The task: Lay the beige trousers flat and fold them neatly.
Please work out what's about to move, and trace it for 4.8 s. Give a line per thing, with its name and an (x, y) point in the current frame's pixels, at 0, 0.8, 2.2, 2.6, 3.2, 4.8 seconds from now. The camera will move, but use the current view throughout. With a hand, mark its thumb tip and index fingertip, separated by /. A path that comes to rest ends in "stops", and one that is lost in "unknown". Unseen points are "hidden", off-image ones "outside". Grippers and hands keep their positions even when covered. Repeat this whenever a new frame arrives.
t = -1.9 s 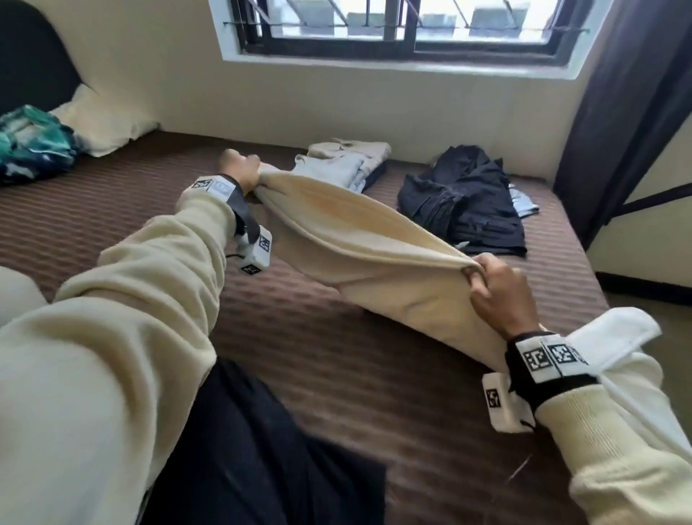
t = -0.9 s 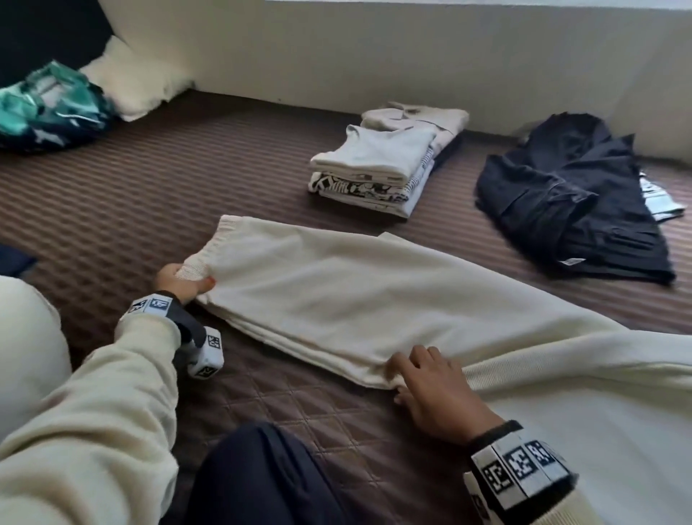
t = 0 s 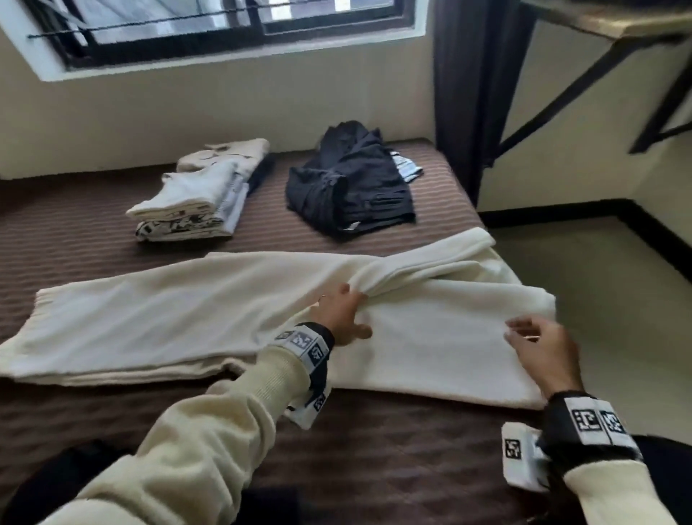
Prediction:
beige trousers: (292, 308) (298, 311) (304, 315) (276, 330) (281, 328) (284, 321)
left hand: (370, 334)/(366, 297) (385, 362)/(374, 331) (482, 315)/(470, 323) (472, 360)/(464, 353) (385, 366)/(401, 339) unknown
right hand: (507, 335)/(506, 328) (552, 339)/(550, 336) (560, 352)/(581, 341) (483, 311)/(468, 326) (550, 349)/(555, 353) (424, 338)/(444, 337)

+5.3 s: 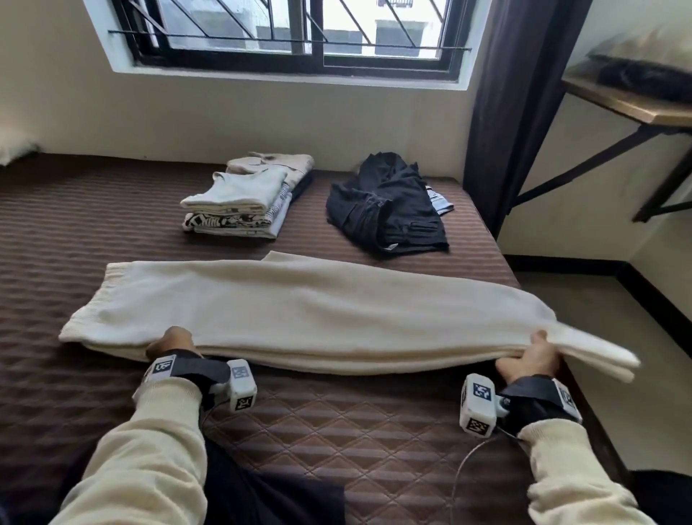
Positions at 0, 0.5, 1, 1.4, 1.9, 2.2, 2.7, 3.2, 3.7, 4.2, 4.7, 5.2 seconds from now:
beige trousers: (332, 319) (333, 315) (347, 308) (359, 318) (362, 328) (365, 314) (337, 313) (334, 310) (336, 296) (277, 298) (338, 314) (364, 327)

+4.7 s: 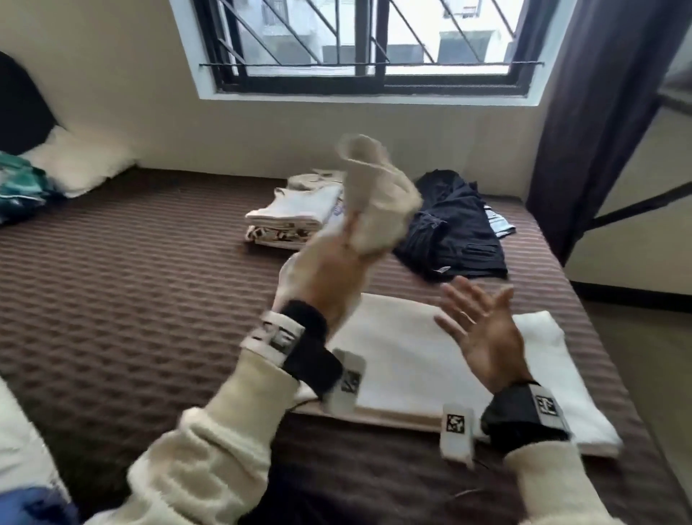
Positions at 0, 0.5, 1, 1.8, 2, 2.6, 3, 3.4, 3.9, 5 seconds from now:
beige trousers: (384, 341) (410, 353) (418, 352) (420, 351) (423, 355) (437, 360) (461, 250) (441, 359) (441, 358) (478, 347)
left hand: (388, 237)/(367, 207) (461, 437)/(465, 385) (456, 421)/(462, 391) (426, 385)/(424, 371) (373, 361)/(360, 352) (334, 350)/(334, 359) (334, 197)/(344, 208) (317, 370)/(313, 370) (329, 361)/(300, 351) (434, 274)/(436, 276)
right hand: (509, 280)/(457, 282) (518, 368)/(514, 357) (537, 387)/(552, 394) (538, 389)/(554, 395) (549, 397)/(569, 398) (561, 367)/(558, 371) (623, 240)/(607, 238) (580, 413)/(585, 414) (562, 374)/(568, 359) (480, 384)/(464, 371)

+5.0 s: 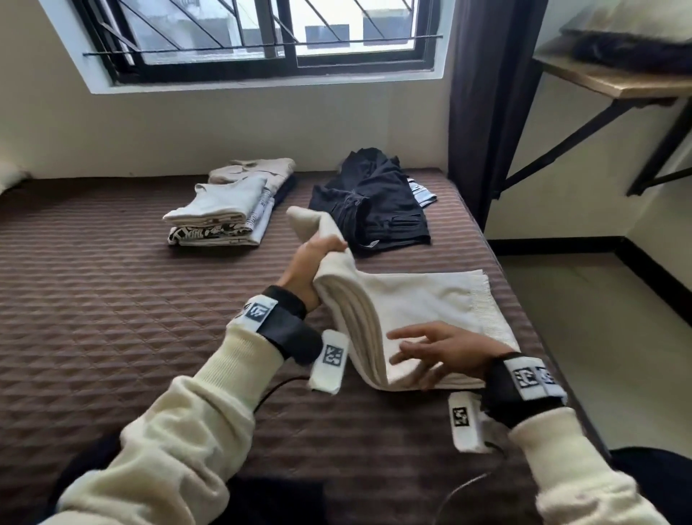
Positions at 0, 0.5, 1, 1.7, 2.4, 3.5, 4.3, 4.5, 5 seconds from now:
beige trousers: (395, 308) (437, 312) (439, 318) (438, 329) (430, 334) (438, 333) (461, 351) (460, 350) (321, 278)
left hand: (345, 248)/(348, 248) (484, 373)/(468, 346) (391, 341)/(385, 351) (404, 368)/(373, 369) (386, 281)/(367, 303) (415, 355)/(393, 349) (405, 337)/(394, 337) (412, 327)/(397, 320) (258, 281)/(243, 272)
right hand: (397, 341)/(388, 333) (484, 325)/(491, 328) (503, 342)/(516, 349) (505, 355)/(506, 373) (468, 275)/(479, 293) (504, 343)/(506, 361) (514, 378)/(536, 380) (508, 365)/(524, 354) (362, 268)/(371, 249)

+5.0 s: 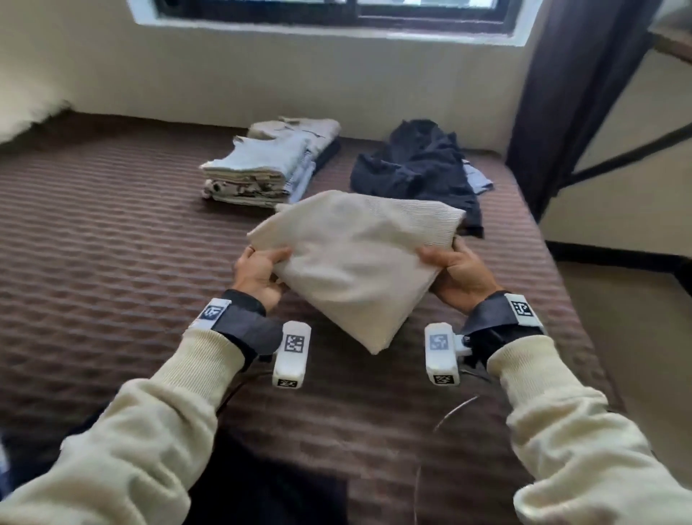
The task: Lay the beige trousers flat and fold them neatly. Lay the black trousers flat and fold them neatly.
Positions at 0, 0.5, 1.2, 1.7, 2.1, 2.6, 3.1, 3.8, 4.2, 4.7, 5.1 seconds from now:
beige trousers: (362, 258) (216, 240) (219, 238) (195, 238) stops
black trousers: (419, 168) (419, 168) (419, 168) (419, 168) (419, 168) (418, 180) (425, 208) (398, 289) (371, 293) (388, 285) (375, 291)
left hand: (295, 251)/(280, 239) (164, 245)/(154, 247) (200, 268)/(146, 280) (321, 273)/(318, 260) (395, 288)/(379, 255) (390, 294)/(376, 257) (414, 259)/(375, 264) (348, 308)/(367, 281) (323, 267)/(377, 228) (421, 282)/(341, 123) (381, 217)/(392, 172)
right hand: (415, 255)/(424, 233) (263, 219)/(278, 207) (277, 261)/(289, 258) (392, 302)/(398, 297) (458, 274)/(468, 258) (459, 236)/(464, 220) (443, 297)/(452, 300) (435, 323)/(432, 265) (438, 272)/(431, 256) (438, 154)/(439, 187) (436, 298)/(423, 280)

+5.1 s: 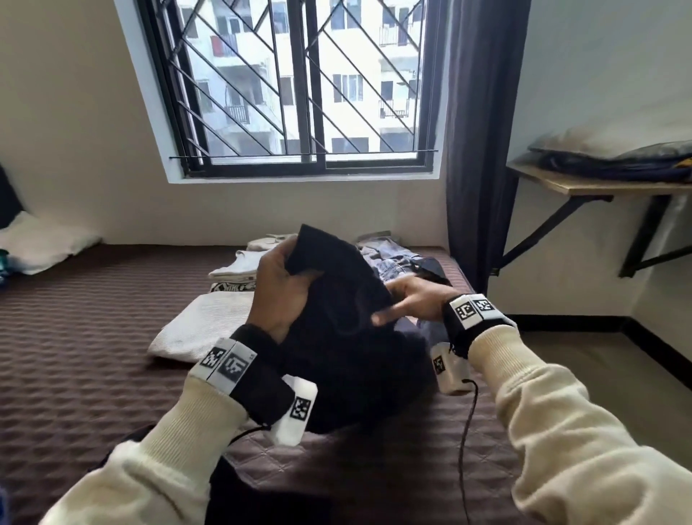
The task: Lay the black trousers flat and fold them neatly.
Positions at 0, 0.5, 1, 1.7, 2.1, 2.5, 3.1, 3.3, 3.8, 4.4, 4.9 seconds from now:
black trousers: (341, 336) (336, 337) (416, 331) (287, 362) (306, 353) (318, 366) (305, 358) (301, 356) (291, 361) (297, 354) (300, 359)
left hand: (326, 271)/(327, 248) (276, 243)/(268, 233) (341, 224)/(335, 229) (216, 248)/(204, 256) (204, 286)/(175, 291) (267, 307)/(258, 300) (396, 399)/(399, 350) (377, 395)/(396, 385) (381, 379)/(383, 369) (364, 391)/(364, 364) (363, 395)/(365, 365)
right hand: (371, 323)/(365, 315) (413, 304)/(429, 308) (514, 315)/(522, 324) (385, 360)/(367, 348) (404, 276)/(408, 294) (420, 312)/(422, 305) (475, 350)/(488, 340) (487, 366)/(490, 353) (428, 364)/(441, 357) (502, 365)/(505, 355) (474, 346)/(481, 338)

